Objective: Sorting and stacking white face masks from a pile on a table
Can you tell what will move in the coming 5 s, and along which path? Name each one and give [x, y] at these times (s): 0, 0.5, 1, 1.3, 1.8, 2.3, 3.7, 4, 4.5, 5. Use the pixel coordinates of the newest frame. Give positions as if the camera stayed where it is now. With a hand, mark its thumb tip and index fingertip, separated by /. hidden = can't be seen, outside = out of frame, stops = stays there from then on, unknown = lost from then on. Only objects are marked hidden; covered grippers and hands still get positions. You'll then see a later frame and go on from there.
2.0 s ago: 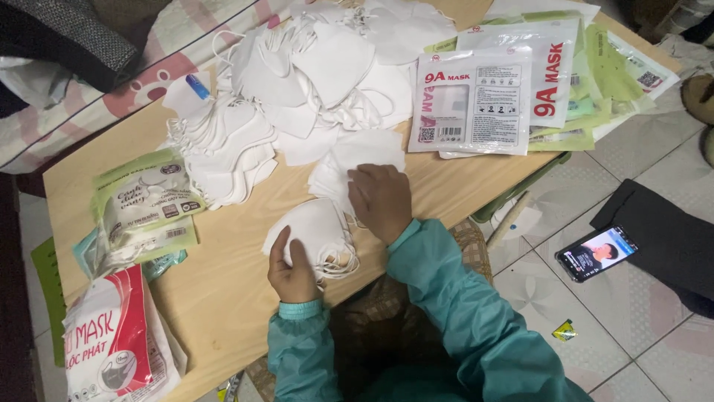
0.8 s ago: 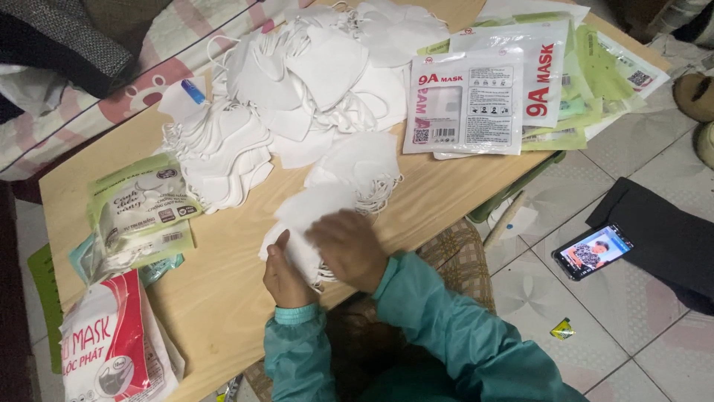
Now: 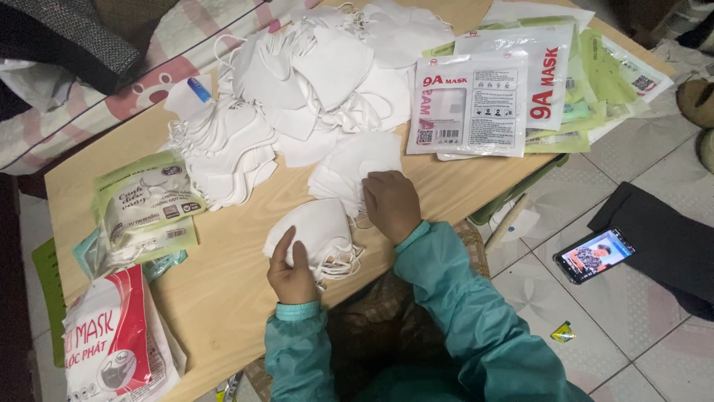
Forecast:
stack of white face masks: [310, 234] [306, 237] [315, 234] [309, 241] [307, 238] [312, 236] [309, 232] [299, 237] [303, 239] [299, 245]
white face mask: [364, 163] [308, 231] [318, 228] hidden hidden hidden hidden hidden hidden hidden
white face mask: hidden [364, 162] [372, 162] [369, 166] [314, 230] [310, 231] hidden hidden hidden hidden
white face mask: hidden hidden hidden hidden [374, 164] [369, 163] [299, 230] [288, 235] [298, 233] hidden
white face mask: hidden hidden hidden hidden hidden hidden [276, 196] [276, 196] [326, 173] [279, 211]
left hand: [299, 246]/[290, 230] [287, 240]/[290, 234] [300, 246]/[274, 230] [291, 247]/[293, 239] [297, 248]/[284, 240] [301, 249]/[295, 236] [287, 239]/[285, 233] [276, 247]/[274, 241] [287, 248]/[281, 241] [284, 245]/[285, 235]
right hand: [365, 190]/[362, 182] [316, 266]/[317, 263] [361, 190]/[362, 185] [350, 199]/[352, 196] [334, 225]/[326, 214] [367, 181]/[363, 170] [264, 260]/[254, 252] [288, 225]/[282, 215] [340, 193]/[339, 183] [318, 230]/[308, 220]

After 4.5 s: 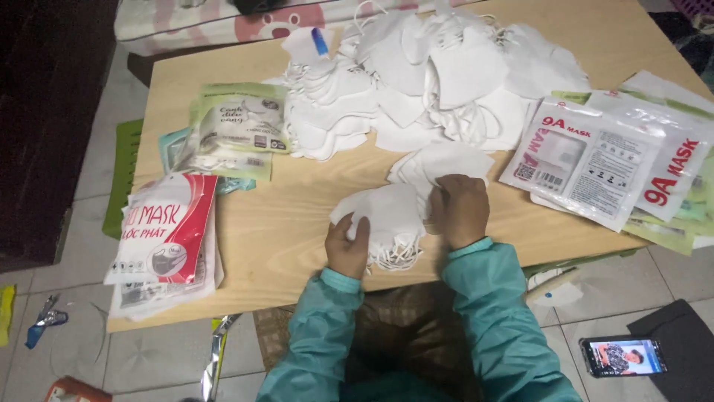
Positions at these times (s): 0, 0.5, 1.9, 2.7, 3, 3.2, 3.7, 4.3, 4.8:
stack of white face masks: [382, 220] [376, 224] [370, 219] [367, 221] [367, 221] [363, 221] [362, 224] [357, 215] [331, 207]
white face mask: [452, 170] [431, 186] hidden hidden hidden hidden hidden hidden hidden
white face mask: hidden hidden [464, 166] [391, 219] [392, 220] [387, 219] [386, 222] hidden hidden
white face mask: hidden hidden hidden [455, 171] [454, 172] [452, 172] [465, 166] [389, 214] [351, 203]
left hand: [364, 222]/[362, 213] [366, 217]/[370, 209] [370, 224]/[375, 214] [371, 229]/[351, 203] [371, 231]/[370, 214] [365, 230]/[368, 221] [366, 229]/[369, 225] [357, 227]/[365, 227] [327, 206]/[331, 202]
right hand: [436, 193]/[438, 184] [418, 218]/[411, 205] [456, 190]/[457, 184] [447, 194]/[449, 188] [450, 195]/[449, 194] [449, 196]/[447, 194] [448, 195]/[452, 187] [381, 245]/[386, 249] [443, 205]/[444, 200]

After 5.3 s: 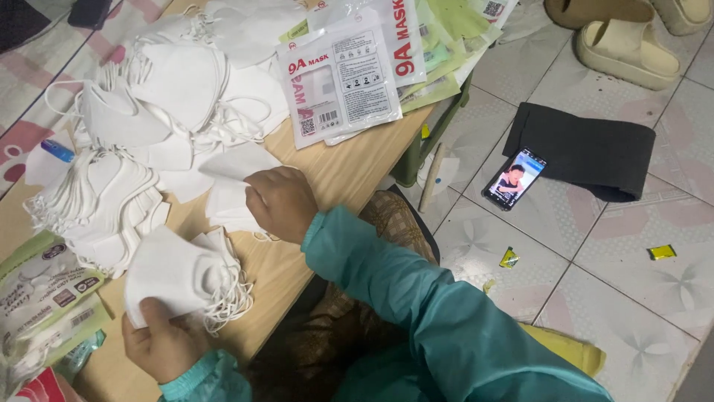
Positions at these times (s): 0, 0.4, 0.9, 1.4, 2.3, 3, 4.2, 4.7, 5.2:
stack of white face masks: [181, 277] [157, 282] stops
white face mask: [239, 174] [213, 261] [210, 263] [217, 271] [219, 272] [209, 271] hidden hidden hidden
white face mask: hidden [244, 183] [244, 183] [244, 183] [244, 183] [226, 185] hidden hidden hidden
white face mask: hidden hidden hidden hidden hidden hidden [198, 252] [214, 270] [216, 267]
left hand: [147, 306]/[147, 293] [171, 300]/[200, 274] [193, 286]/[185, 275] [194, 305]/[175, 306] [226, 283]/[215, 282] [197, 287]/[196, 278] [166, 299]/[195, 274] [203, 284]/[160, 278] [203, 285]/[151, 279]
right hand: [251, 191]/[247, 182] [236, 290]/[226, 273] [252, 261]/[247, 247] [254, 264]/[248, 254] [241, 265]/[223, 242] [254, 201]/[245, 178] [212, 248]/[212, 243] [226, 222]/[218, 202] [243, 199]/[240, 197]

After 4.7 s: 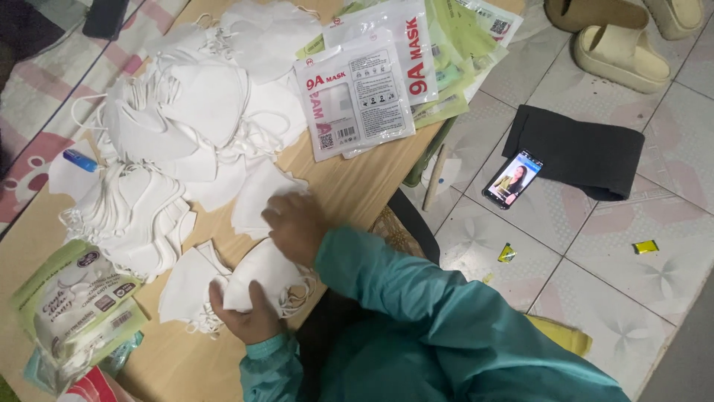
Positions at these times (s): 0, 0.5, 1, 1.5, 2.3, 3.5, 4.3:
white face mask: [264, 194] [265, 193] [254, 269] [265, 267] hidden hidden hidden
white face mask: hidden hidden [270, 200] [271, 197] [263, 269] hidden hidden
white face mask: hidden hidden hidden hidden [277, 197] [264, 270] [269, 271]
left hand: [253, 289]/[214, 284] [255, 290]/[209, 286] [233, 296]/[211, 280] [253, 284]/[211, 282] [266, 280]/[257, 274] [253, 281]/[250, 278] [246, 286]/[252, 278]
right hand: [273, 232]/[266, 215] [285, 209]/[281, 207] [275, 289]/[277, 287] [281, 223]/[277, 210] [270, 267]/[268, 258] [269, 283]/[275, 280] [275, 229]/[274, 225]

